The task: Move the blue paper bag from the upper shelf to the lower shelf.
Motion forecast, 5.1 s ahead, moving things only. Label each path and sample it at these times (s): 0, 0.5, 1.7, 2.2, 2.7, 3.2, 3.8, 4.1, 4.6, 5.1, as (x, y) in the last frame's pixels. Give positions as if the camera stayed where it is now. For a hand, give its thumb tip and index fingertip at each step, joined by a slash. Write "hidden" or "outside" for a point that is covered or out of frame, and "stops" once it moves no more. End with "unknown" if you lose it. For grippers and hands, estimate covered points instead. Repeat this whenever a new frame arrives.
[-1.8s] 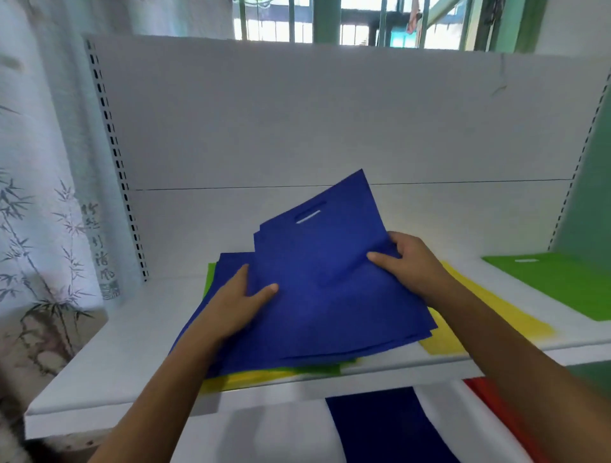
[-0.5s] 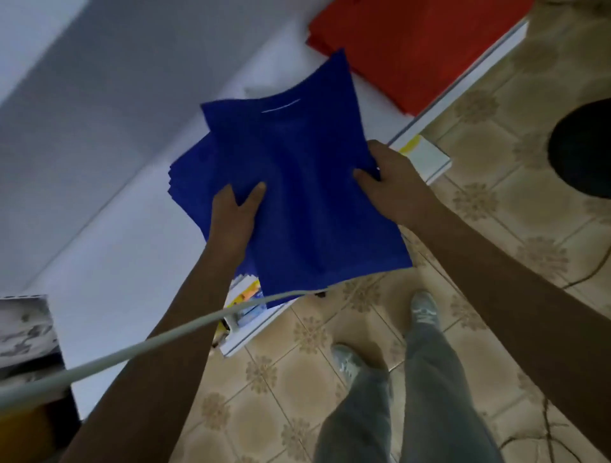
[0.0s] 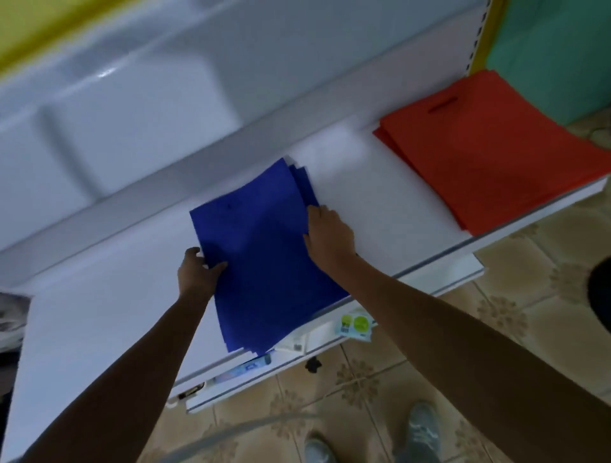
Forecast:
bunch of blue bags: (267, 253) (229, 266) (229, 266) (229, 266) (229, 266) (229, 266) (229, 266) hidden hidden hidden
bunch of blue bags: outside outside outside outside outside (390, 442) (365, 380) (262, 278) (265, 266) (214, 268)
left hand: (226, 261)/(199, 250) (49, 383)/(43, 361) outside unknown
right hand: (311, 232)/(313, 217) (111, 332)/(101, 314) outside unknown

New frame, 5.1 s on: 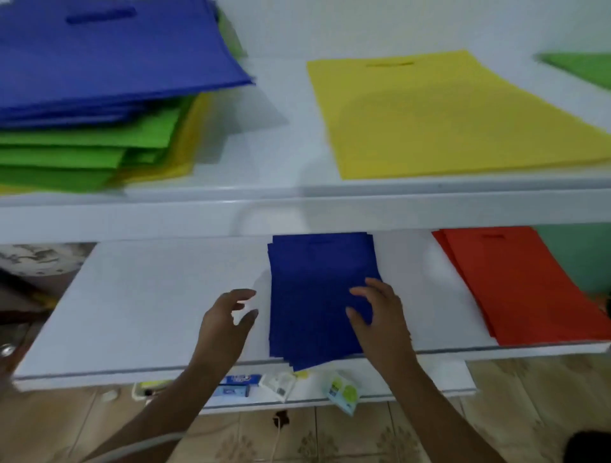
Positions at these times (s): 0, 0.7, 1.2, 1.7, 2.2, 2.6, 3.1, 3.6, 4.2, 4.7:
bunch of blue bags: (105, 53) (105, 53) (190, 105) (225, 63) (516, 178) outside (370, 296) (325, 295) (281, 251) (281, 251)
right hand: (349, 310)/(351, 293) outside (205, 38)/(213, 44) outside outside outside (438, 295)/(435, 288) (373, 298)/(388, 277) (164, 291)/(99, 288) (133, 5)/(165, 19)

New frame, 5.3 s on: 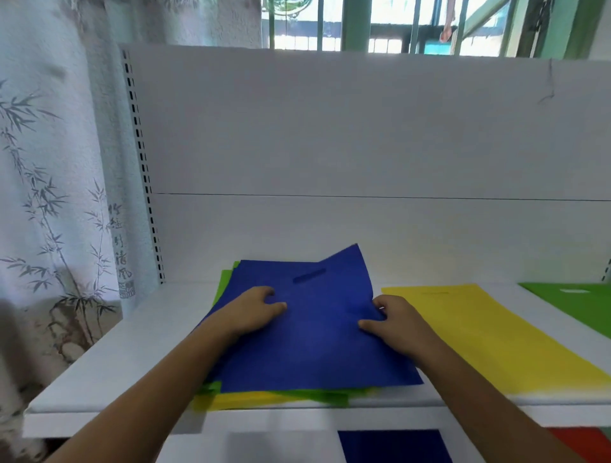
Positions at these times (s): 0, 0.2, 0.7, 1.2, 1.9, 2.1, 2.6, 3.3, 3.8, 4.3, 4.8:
bunch of blue bags: (315, 329) (322, 328) (331, 338) (321, 347) outside outside outside outside stops
bunch of blue bags: hidden hidden (297, 312) (297, 312) (297, 312) (297, 312) (297, 312) (297, 312) (297, 312) (291, 317) (306, 322)
left hand: (285, 302)/(271, 287) (262, 298)/(248, 287) (277, 310)/(267, 294) (284, 293)/(287, 293) (550, 446)/outside outside (394, 445)/(381, 456) outside outside (222, 324)/(217, 336) (280, 350)/(273, 337)
right hand: (357, 320)/(367, 319) (373, 322)/(379, 313) (376, 328)/(379, 333) (373, 326)/(371, 317) outside outside outside outside (439, 412)/(423, 420) (347, 324)/(363, 339) (376, 326)/(385, 335)

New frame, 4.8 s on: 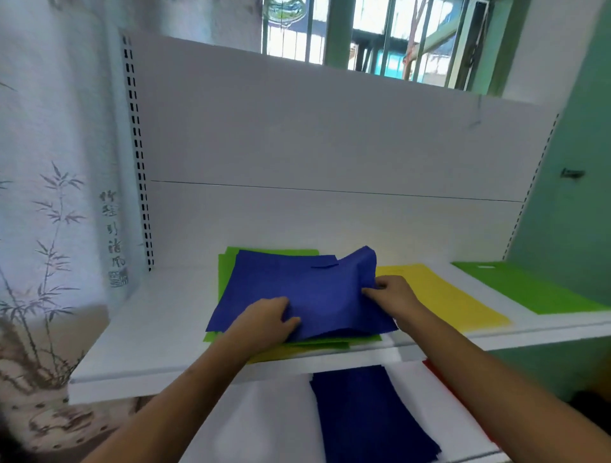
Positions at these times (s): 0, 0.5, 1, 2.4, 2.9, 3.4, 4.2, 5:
bunch of blue bags: (305, 294) (314, 300) (343, 290) (487, 451) (381, 414) (369, 415) stops
bunch of blue bags: hidden hidden (252, 276) (252, 276) (252, 276) (252, 276) (252, 276) (330, 304)
green bag: hidden hidden hidden hidden hidden (313, 348) (313, 348) (332, 365)
left hand: (297, 312)/(286, 305) (275, 314)/(266, 293) (299, 275)/(277, 264) (443, 430)/(418, 425) (334, 397)/(315, 382) (351, 408)/(359, 402) (271, 297)/(266, 294) (279, 303)/(269, 276)
right hand: (365, 292)/(373, 297) (355, 298)/(360, 304) (378, 250)/(372, 232) (516, 453)/(510, 442) (401, 411)/(399, 393) (429, 420)/(426, 410) (356, 294)/(372, 310) (372, 288)/(373, 292)

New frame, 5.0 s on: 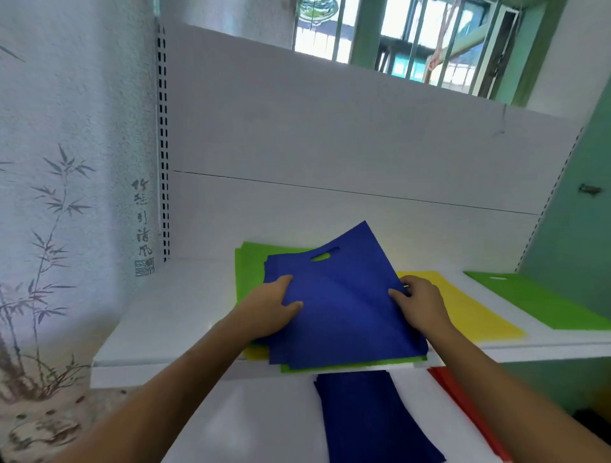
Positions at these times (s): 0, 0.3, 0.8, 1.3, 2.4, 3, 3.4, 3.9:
bunch of blue bags: (344, 305) (344, 312) (354, 315) (363, 322) (370, 317) (435, 337) (555, 406) outside
single blue bag: hidden (272, 314) (282, 314) (276, 323) (248, 296) (245, 314) stops
green bag: (348, 366) (344, 370) (345, 375) (352, 383) (357, 365) (372, 357) stops
left hand: (301, 300)/(290, 273) (270, 305)/(268, 304) (307, 302)/(305, 289) (297, 298)/(294, 285) (327, 321)/(315, 296) (404, 269)/(412, 270) (538, 325)/(543, 319) (450, 445)/(449, 440)
right hand: (391, 292)/(392, 295) (394, 303)/(401, 314) (386, 308)/(389, 310) (403, 309)/(407, 305) (416, 298)/(413, 296) (519, 318)/(500, 312) outside outside

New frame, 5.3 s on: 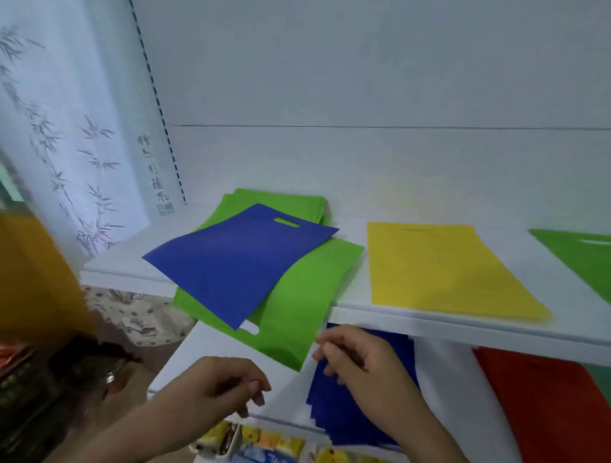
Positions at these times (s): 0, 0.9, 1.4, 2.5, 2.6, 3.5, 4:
single blue bag: (243, 260) (284, 271) (285, 245) (524, 424) outside (365, 378) (384, 378)
left hand: (255, 382)/(267, 393) (219, 241)/(222, 229) (216, 207)/(222, 199) (480, 299)/(496, 309) (501, 338)/(513, 351) (345, 345)/(332, 323) (334, 406)/(344, 394)
right hand: (327, 346)/(313, 346) (318, 243)/(313, 256) (263, 192)/(262, 169) outside outside (400, 400)/(411, 386) (397, 419)/(392, 418)

